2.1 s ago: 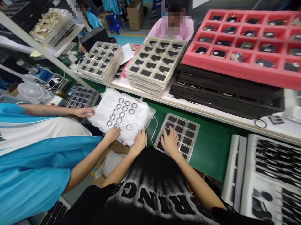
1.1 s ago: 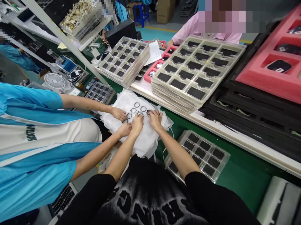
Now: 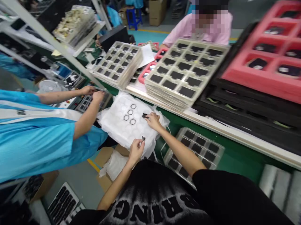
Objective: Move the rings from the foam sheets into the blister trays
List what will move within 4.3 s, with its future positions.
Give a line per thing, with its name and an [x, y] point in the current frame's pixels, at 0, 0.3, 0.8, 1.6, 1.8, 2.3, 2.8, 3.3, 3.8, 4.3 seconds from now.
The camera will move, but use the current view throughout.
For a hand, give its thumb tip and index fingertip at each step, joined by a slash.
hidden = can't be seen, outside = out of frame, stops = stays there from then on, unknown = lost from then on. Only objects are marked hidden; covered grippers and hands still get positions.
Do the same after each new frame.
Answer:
white foam sheet: [132, 123] [132, 123] [132, 123] [132, 123] [132, 123] [132, 123] [132, 123] [128, 119] [127, 116] [126, 118]
bunch of black rings: [143, 139] [174, 141] [190, 133] [185, 140] stops
bunch of black rings: [145, 116] [193, 144] [205, 142] [199, 149] [197, 155] [194, 156] stops
left hand: [144, 142]/[143, 143] [176, 143]/[175, 144] [189, 137]/[187, 139] [183, 149]/[185, 146] [180, 153]/[183, 150] [170, 158]/[172, 156] [147, 146]/[144, 145] [133, 144]/[130, 144] [126, 143]/[125, 138] [139, 147]/[132, 137]
right hand: [145, 119]/[144, 118] [193, 146]/[190, 145] [205, 146]/[201, 145] [200, 153]/[195, 151] [198, 158]/[193, 157] [194, 163]/[192, 156] [174, 162]/[169, 156] [146, 135]/[139, 133] [157, 125]/[158, 125] [142, 126]/[141, 126]

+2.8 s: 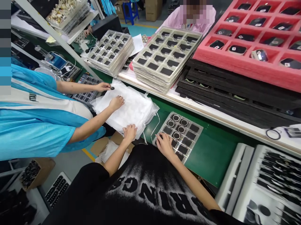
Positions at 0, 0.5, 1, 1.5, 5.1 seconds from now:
white foam sheet: [126, 109] [120, 104] [118, 100] [117, 103] [108, 160]
left hand: [136, 128]/[134, 128] [122, 122]/[119, 122] [115, 120]/[114, 116] [127, 125]/[121, 117] unknown
right hand: [158, 140]/[155, 135] [134, 114]/[128, 114] [146, 110]/[147, 111] [132, 108]/[130, 108] [139, 166]/[140, 166]

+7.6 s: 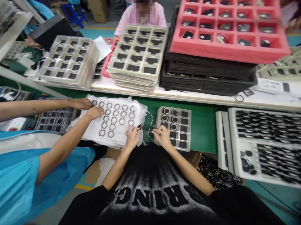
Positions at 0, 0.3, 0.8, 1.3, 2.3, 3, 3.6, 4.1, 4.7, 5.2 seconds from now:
bunch of black rings: [139, 128] [165, 125] [164, 130] [164, 133] [164, 133] hidden hidden hidden hidden hidden
bunch of black rings: [152, 130] [175, 134] [177, 138] [174, 141] [175, 136] [174, 136] hidden hidden hidden hidden
bunch of black rings: hidden hidden hidden hidden [125, 122] [118, 123] [122, 115] [123, 114] [164, 138] [167, 139]
bunch of black rings: hidden hidden hidden hidden [134, 123] [132, 124] [132, 116] [133, 115] [181, 142] [185, 143]
left hand: [138, 131]/[139, 130] [161, 127]/[163, 129] [164, 131]/[164, 132] [164, 135]/[164, 136] [152, 132]/[152, 132] [124, 125]/[124, 125] [124, 117]/[124, 118] [126, 116]/[125, 117] [163, 142]/[160, 144] [163, 141]/[162, 144]
right hand: [152, 131]/[151, 130] [175, 135]/[173, 135] [177, 141]/[175, 142] [175, 144]/[175, 147] [175, 137]/[175, 138] [141, 127]/[135, 125] [136, 118]/[136, 121] [135, 118]/[134, 119] [182, 146]/[179, 145] [185, 147]/[183, 148]

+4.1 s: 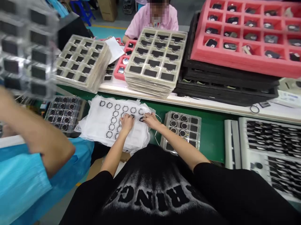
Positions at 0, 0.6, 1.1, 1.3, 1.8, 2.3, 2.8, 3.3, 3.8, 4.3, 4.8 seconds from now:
bunch of black rings: [132, 117] [174, 145] [177, 146] [183, 147] [201, 146] [188, 144] hidden hidden hidden hidden hidden
bunch of black rings: [142, 119] [191, 149] [195, 151] [200, 152] [211, 144] [195, 143] [194, 136] [194, 136] [194, 136] hidden hidden
bunch of black rings: hidden hidden hidden hidden [143, 111] [143, 111] [136, 111] [144, 112] [145, 111] [202, 126] [203, 120]
left hand: [134, 119]/[133, 119] [172, 148]/[168, 149] [172, 147]/[170, 150] [178, 146]/[178, 147] [196, 147]/[193, 147] [183, 144]/[182, 142] [135, 112]/[134, 113] [146, 112]/[145, 114] [143, 111]/[142, 111] [196, 128]/[194, 130] [197, 121]/[193, 123]
right hand: [144, 121]/[143, 122] [192, 154]/[188, 153] [194, 155]/[191, 156] [201, 155]/[196, 154] [209, 147]/[204, 146] [198, 142]/[194, 139] [195, 143]/[193, 139] [194, 142]/[192, 139] [194, 143]/[192, 138] [197, 145]/[196, 139] [205, 148]/[202, 142]

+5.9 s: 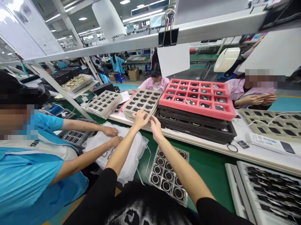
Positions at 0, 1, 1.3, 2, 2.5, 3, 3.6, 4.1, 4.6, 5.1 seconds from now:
white foam sheet: [118, 149] [118, 149] [118, 149] [118, 149] [118, 149] [118, 149] [118, 149] [118, 149] [117, 144] [113, 139]
clear blister tray with black inserts: [142, 103] [129, 83] [150, 135] [170, 167] [171, 166] [173, 168] stops
left hand: [149, 115]/[148, 116] [132, 96]/[133, 100] [146, 171]/[148, 163] [153, 164]/[154, 159] [154, 165]/[154, 160] [156, 169]/[155, 163] [132, 162]/[130, 158] [132, 164]/[131, 164] [123, 159]/[123, 159] [110, 152]/[109, 153]
right hand: [150, 119]/[150, 114] [151, 112]/[152, 114] [161, 147]/[162, 140] [186, 180]/[189, 174] [186, 177]/[189, 171] [185, 180]/[192, 175] [185, 182]/[193, 176] [150, 165]/[149, 159] [132, 152]/[132, 152] [124, 147]/[123, 145]

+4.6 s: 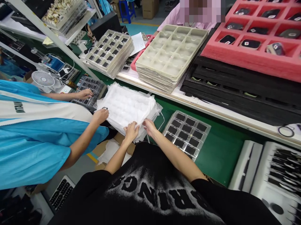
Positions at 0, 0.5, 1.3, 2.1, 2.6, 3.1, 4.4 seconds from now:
white foam sheet: [127, 109] [125, 104] [77, 97] [66, 149] [34, 220] [87, 206] [109, 167]
left hand: [134, 124]/[133, 123] [121, 118]/[120, 118] [51, 133]/[45, 129] [52, 188]/[48, 188] outside outside [121, 180]/[121, 174]
right hand: [144, 119]/[143, 118] [136, 113]/[133, 111] [146, 146]/[142, 145] [136, 149]/[133, 142] [127, 157]/[124, 152] [149, 160]/[149, 160] [155, 160]/[161, 159]

